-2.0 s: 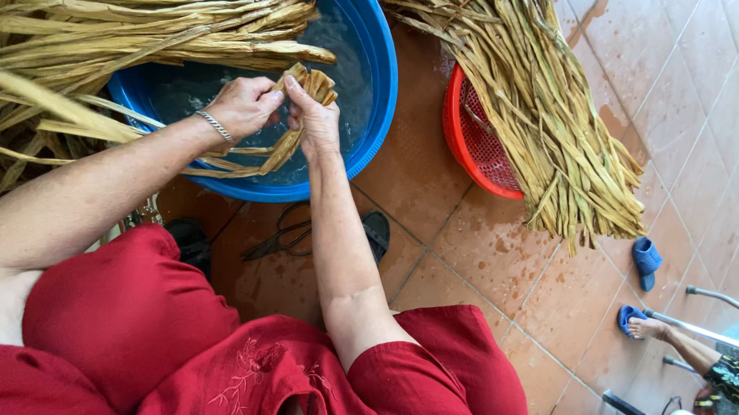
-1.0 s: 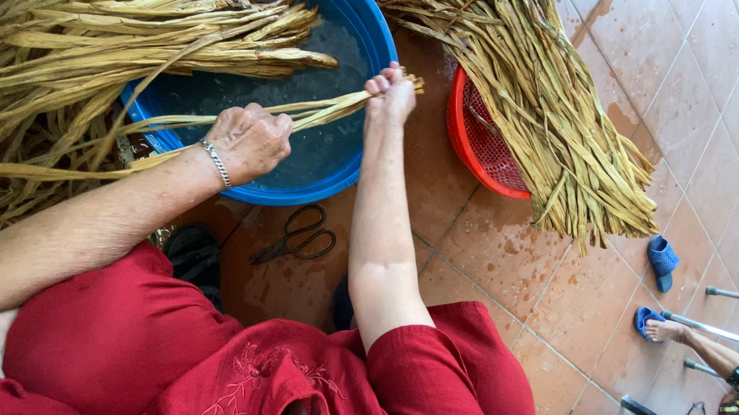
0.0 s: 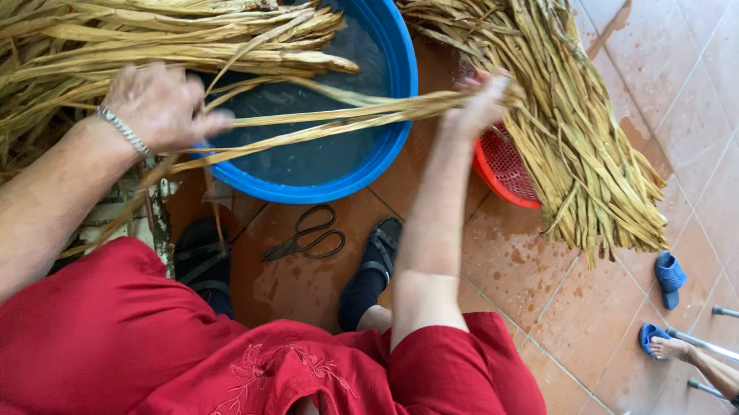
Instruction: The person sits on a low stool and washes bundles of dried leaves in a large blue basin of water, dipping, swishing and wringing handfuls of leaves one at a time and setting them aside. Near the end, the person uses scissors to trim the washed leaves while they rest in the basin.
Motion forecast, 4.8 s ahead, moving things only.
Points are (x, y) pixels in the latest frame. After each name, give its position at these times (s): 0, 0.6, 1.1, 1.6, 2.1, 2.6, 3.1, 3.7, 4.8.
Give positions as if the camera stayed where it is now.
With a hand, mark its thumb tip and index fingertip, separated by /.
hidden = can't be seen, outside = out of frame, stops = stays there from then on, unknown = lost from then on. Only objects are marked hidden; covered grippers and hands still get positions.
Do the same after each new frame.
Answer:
bundle of dried leaves: (329, 123) (295, 150) (293, 154) (298, 151) (320, 121) (319, 132) (277, 138) (310, 165) (303, 159)
left hand: (219, 127)/(180, 117) (267, 100)/(264, 102) (263, 135)/(261, 138) (313, 99)/(312, 104) (308, 122)/(296, 127) (261, 146)/(253, 147) (246, 141)/(261, 135) (254, 53)/(251, 43) (303, 107)/(301, 103)
right hand: (504, 75)/(496, 75) (337, 83)/(331, 88) (320, 96)/(324, 99) (318, 84)/(311, 81) (377, 76)/(358, 78) (503, 95)/(493, 95) (308, 92)/(302, 85) (343, 81)/(343, 87) (340, 91)/(343, 96)

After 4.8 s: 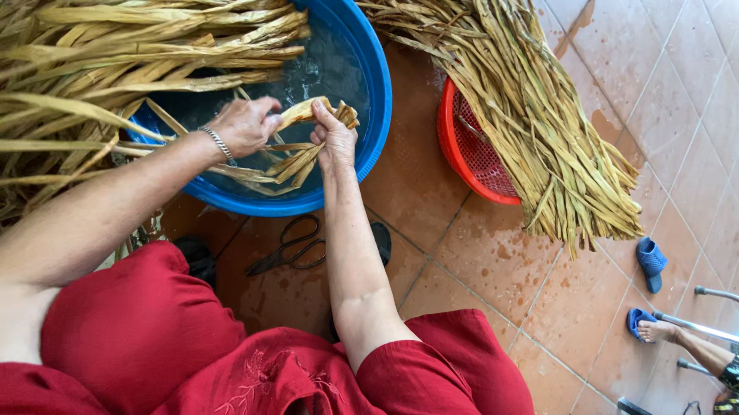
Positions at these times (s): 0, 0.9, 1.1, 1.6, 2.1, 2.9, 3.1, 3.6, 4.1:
bundle of dried leaves: (284, 171) (275, 164) (265, 163) (271, 159) (270, 163) (259, 171) (261, 176) (266, 167) (266, 175)
left hand: (281, 119)/(279, 115) (283, 106)/(279, 118) (277, 99)/(278, 103) (274, 106)/(274, 115) (289, 120)/(286, 140) (274, 118)/(272, 130) (280, 125)/(277, 136) (278, 121)/(273, 127) (262, 112)/(264, 118)
right hand: (317, 101)/(320, 105) (294, 96)/(290, 84) (291, 93)/(284, 80) (298, 93)/(300, 84) (302, 84)/(298, 93) (280, 98)/(282, 101) (289, 96)/(290, 102) (286, 97)/(285, 96) (301, 96)/(288, 100)

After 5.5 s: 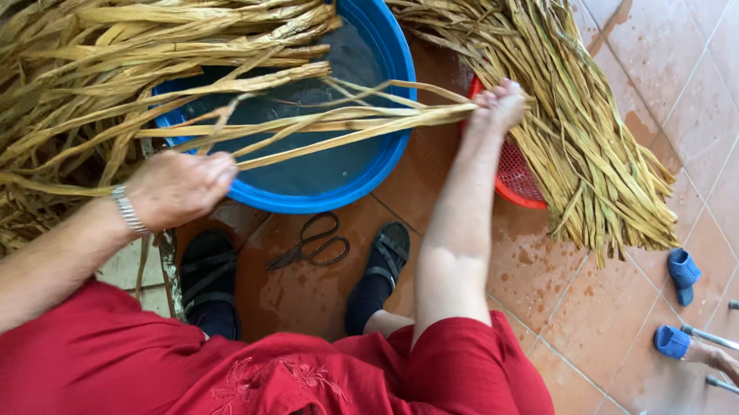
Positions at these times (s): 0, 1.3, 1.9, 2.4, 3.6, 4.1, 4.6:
bundle of dried leaves: (318, 124) (308, 171) (311, 155) (305, 153) (311, 139) (281, 162) (301, 159)
left hand: (224, 177)/(219, 174) (241, 117)/(230, 114) (297, 112)/(292, 100) (312, 109)/(305, 118) (188, 172)/(182, 169) (252, 81)/(238, 72) (253, 120)/(252, 115)
right hand: (511, 81)/(508, 83) (312, 97)/(317, 96) (321, 87)/(321, 90) (333, 79)/(322, 79) (528, 86)/(519, 84) (280, 106)/(282, 92) (334, 87)/(337, 87)

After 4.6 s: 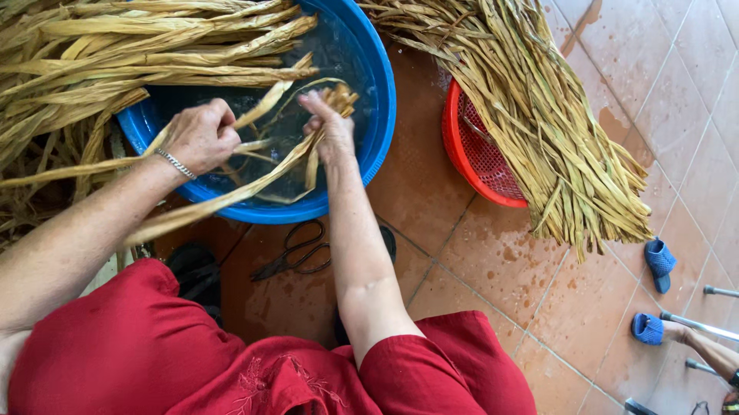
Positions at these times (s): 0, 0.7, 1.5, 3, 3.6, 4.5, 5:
bundle of dried leaves: (283, 165) (293, 184) (268, 166) (303, 122) (264, 160) (381, 47) (402, 75)
left hand: (230, 128)/(229, 123) (181, 114)/(192, 109) (269, 103)/(266, 102) (188, 168)/(180, 136) (220, 150)/(222, 151) (375, 83)/(367, 60) (218, 118)/(210, 116)
right hand: (313, 92)/(316, 91) (301, 110)/(297, 110) (284, 97)/(283, 79) (523, 86)/(513, 93) (297, 124)/(297, 99) unknown

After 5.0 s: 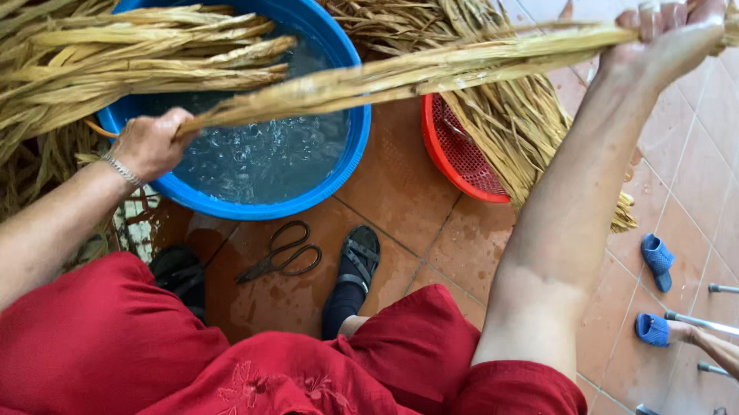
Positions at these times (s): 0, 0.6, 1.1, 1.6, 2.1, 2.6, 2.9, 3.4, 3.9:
bundle of dried leaves: (375, 78) (338, 69) (303, 117) (289, 97) (305, 84) (333, 149) (305, 142) (319, 105) (349, 76)
left hand: (203, 128)/(196, 126) (249, 103)/(249, 91) (232, 136)/(225, 133) (283, 113)/(273, 112) (239, 86)/(239, 70) (195, 163)/(178, 161) (209, 70)/(216, 80) (309, 21)/(314, 45) (329, 69)/(334, 90)
right hand: (731, 0)/(692, 14) (498, 18)/(478, 31) (326, 51)/(336, 46) (273, 127)/(260, 72) (334, 102)/(321, 72) (289, 180)/(276, 170) (262, 98)/(263, 94) (311, 6)/(300, 7) outside

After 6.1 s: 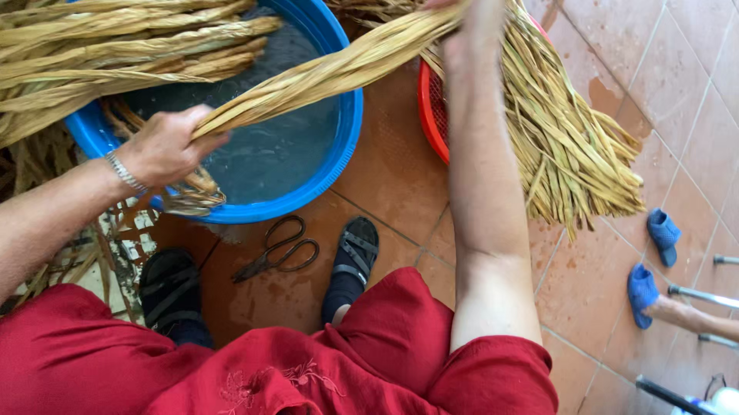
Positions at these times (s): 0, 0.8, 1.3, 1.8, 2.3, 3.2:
bundle of dried leaves: (294, 88) (262, 134) (228, 117) (189, 125) (143, 126) (267, 98)
left hand: (229, 136)/(219, 128) (223, 140)/(222, 138) (173, 132)/(155, 134) (104, 146)/(89, 141) (240, 158)/(223, 75) (240, 121)/(223, 117)
right hand: outside (318, 129)/(312, 118) (304, 117)/(286, 97) (316, 116)/(315, 117) (316, 121)/(314, 107) (372, 83)/(372, 66)

